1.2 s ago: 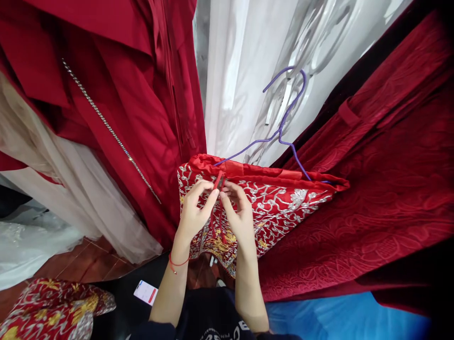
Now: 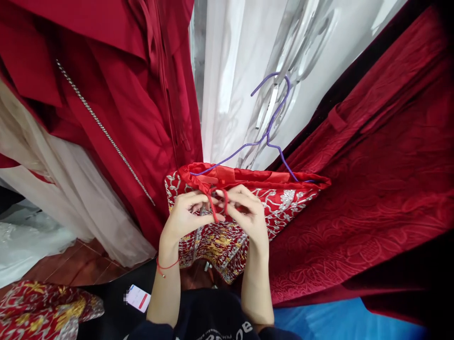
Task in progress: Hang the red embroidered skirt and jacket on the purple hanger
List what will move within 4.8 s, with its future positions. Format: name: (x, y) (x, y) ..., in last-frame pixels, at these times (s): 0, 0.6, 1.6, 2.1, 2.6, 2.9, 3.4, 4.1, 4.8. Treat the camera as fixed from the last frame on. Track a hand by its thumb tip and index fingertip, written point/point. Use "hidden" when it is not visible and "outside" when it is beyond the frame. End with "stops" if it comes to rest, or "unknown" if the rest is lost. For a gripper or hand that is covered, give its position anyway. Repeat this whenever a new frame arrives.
red embroidered skirt: (234, 225) (224, 221) (234, 221) (228, 223) (223, 223) (223, 221) (230, 225) stops
left hand: (224, 217)/(218, 208) (194, 189)/(198, 197) (208, 208)/(209, 217) (202, 184)/(205, 190) (186, 173)/(189, 176) (180, 172)/(183, 172) (209, 190)/(214, 175) (209, 182)/(216, 180) (196, 189)/(197, 189)
right hand: (222, 202)/(216, 193) (225, 190)/(221, 192) (214, 205)/(206, 197) (230, 190)/(228, 190) (242, 184)/(240, 181) (253, 182)/(250, 177) (221, 193)/(223, 188) (246, 207)/(243, 213) (210, 185)/(206, 176)

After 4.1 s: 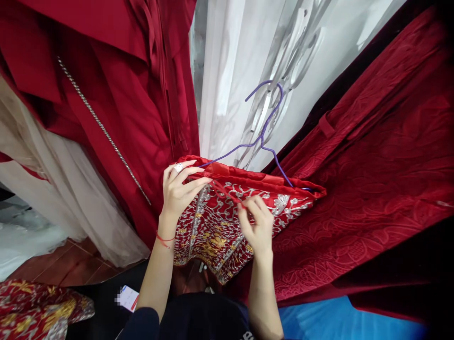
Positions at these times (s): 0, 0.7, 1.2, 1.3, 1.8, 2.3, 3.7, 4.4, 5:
red embroidered skirt: (227, 222) (224, 224) (221, 224) (224, 222) (231, 220) (222, 218) (241, 216) (229, 217) (232, 216)
left hand: (206, 182)/(212, 180) (193, 188)/(193, 188) (188, 190)/(186, 178) (196, 189)/(194, 180) (187, 181)/(192, 184) (184, 164)/(180, 179) (187, 146)/(185, 154) (164, 157)/(167, 156) (184, 149)/(184, 158)
right hand: (240, 206)/(237, 212) (206, 185)/(202, 176) (219, 187)/(220, 181) (217, 188)/(219, 183) (203, 192)/(203, 187) (232, 183)/(230, 180) (305, 163)/(301, 164) (307, 190)/(302, 194) (319, 183)/(313, 193)

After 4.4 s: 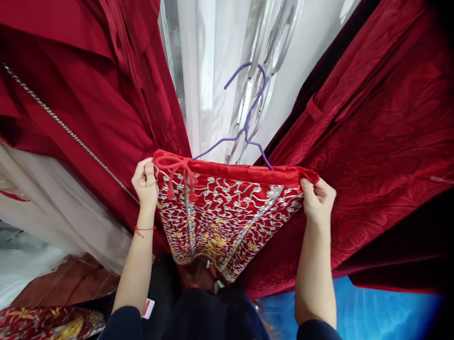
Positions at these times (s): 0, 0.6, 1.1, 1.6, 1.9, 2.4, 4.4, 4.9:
red embroidered skirt: (223, 215) (227, 213) (228, 210) (208, 231) stops
red embroidered jacket: (50, 324) (50, 324) (50, 324) (50, 324) (50, 324) (50, 324) outside outside
left hand: (148, 162)/(152, 160) (168, 151)/(170, 160) (158, 153)/(165, 165) (136, 240)/(143, 237) outside outside outside outside
right hand: (300, 178)/(295, 182) (311, 170)/(306, 180) (311, 170)/(306, 176) (217, 208)/(208, 204) (125, 279)/(124, 284) outside unknown

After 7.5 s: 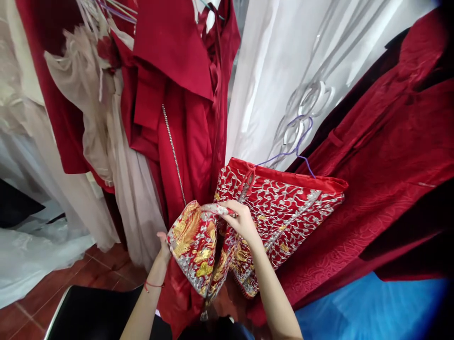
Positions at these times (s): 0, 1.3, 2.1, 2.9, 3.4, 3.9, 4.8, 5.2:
red embroidered skirt: (273, 217) (276, 223) (264, 230) stops
red embroidered jacket: (195, 250) (208, 208) (281, 167) (283, 170) (269, 164) (253, 154) (242, 179) (256, 161)
right hand: (219, 212)/(215, 207) (306, 173)/(306, 184) (304, 158)/(291, 158) (298, 169)/(291, 175) (292, 164)/(292, 163) unknown

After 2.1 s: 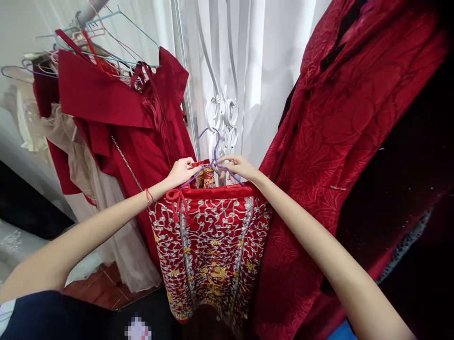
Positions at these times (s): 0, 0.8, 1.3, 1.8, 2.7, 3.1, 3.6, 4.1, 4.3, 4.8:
red embroidered jacket: (204, 177) (204, 180) (199, 174) (184, 167) (165, 191) (172, 173) (192, 172) (198, 168) (197, 166) (203, 167)
left hand: (203, 167)/(194, 170) (205, 176)/(199, 179) (190, 166)/(182, 155) (172, 143)/(166, 139) (201, 160)/(191, 156) (203, 147)/(202, 152) (198, 149)/(193, 154) (198, 150)/(191, 147) (197, 141)/(188, 142) (198, 140)/(190, 143)
right hand: (219, 167)/(216, 168) (215, 178)/(220, 184) (229, 173)/(230, 172) unknown

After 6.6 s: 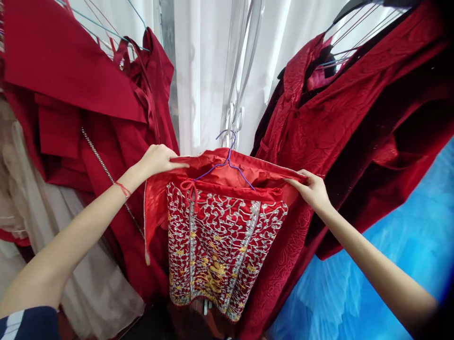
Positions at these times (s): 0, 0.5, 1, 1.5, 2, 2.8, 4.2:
red embroidered jacket: (216, 172) (221, 177) (227, 179) (224, 195) (220, 195) (233, 206) (233, 197)
left hand: (189, 163)/(174, 167) (176, 170)/(162, 171) (163, 173)/(160, 173) (200, 221)/(195, 220) (186, 237)/(186, 234) (192, 237)/(192, 236) (241, 186)/(242, 176)

